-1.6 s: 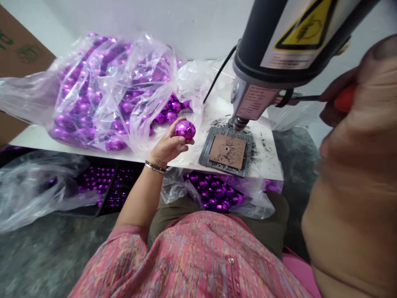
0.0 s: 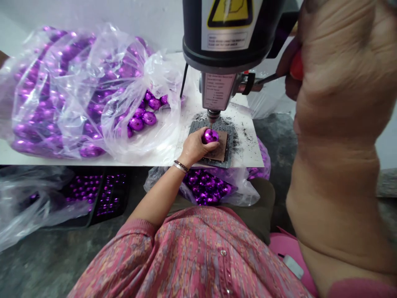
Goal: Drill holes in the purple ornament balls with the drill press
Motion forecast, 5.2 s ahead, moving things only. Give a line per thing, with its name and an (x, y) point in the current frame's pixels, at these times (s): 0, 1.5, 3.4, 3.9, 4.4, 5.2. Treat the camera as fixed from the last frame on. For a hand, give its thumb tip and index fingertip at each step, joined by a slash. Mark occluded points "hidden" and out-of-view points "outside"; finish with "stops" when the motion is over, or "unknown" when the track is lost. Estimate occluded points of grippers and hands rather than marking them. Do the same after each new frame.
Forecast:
drill press feed lever with red knob: (279, 75) (253, 110) hidden hidden hidden (278, 79)
purple ornament ball: hidden hidden (150, 120) (149, 152) (173, 154) (202, 136)
left hand: (217, 143)/(212, 135) (218, 143)/(212, 137) (149, 115)/(151, 116) (141, 157)/(150, 137) (170, 156)/(177, 143) (209, 141)/(205, 132)
right hand: outside/(308, 54) (251, 132)/(245, 134) unknown

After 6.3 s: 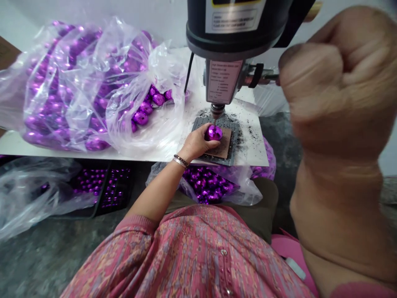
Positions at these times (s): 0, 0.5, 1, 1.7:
drill press feed lever with red knob: (273, 78) (268, 93) (265, 96) (269, 88)
right hand: (301, 38)/(302, 74) (271, 96)/(265, 109) (269, 114)/(261, 117) (296, 75)/(278, 101)

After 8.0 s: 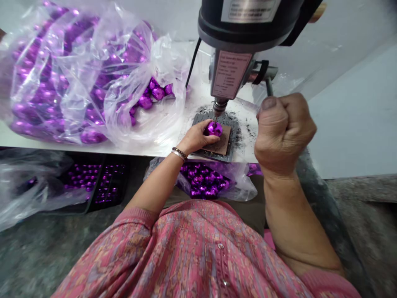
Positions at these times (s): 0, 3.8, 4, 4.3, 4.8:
drill press feed lever with red knob: (270, 89) hidden (286, 66) (276, 83) (271, 91)

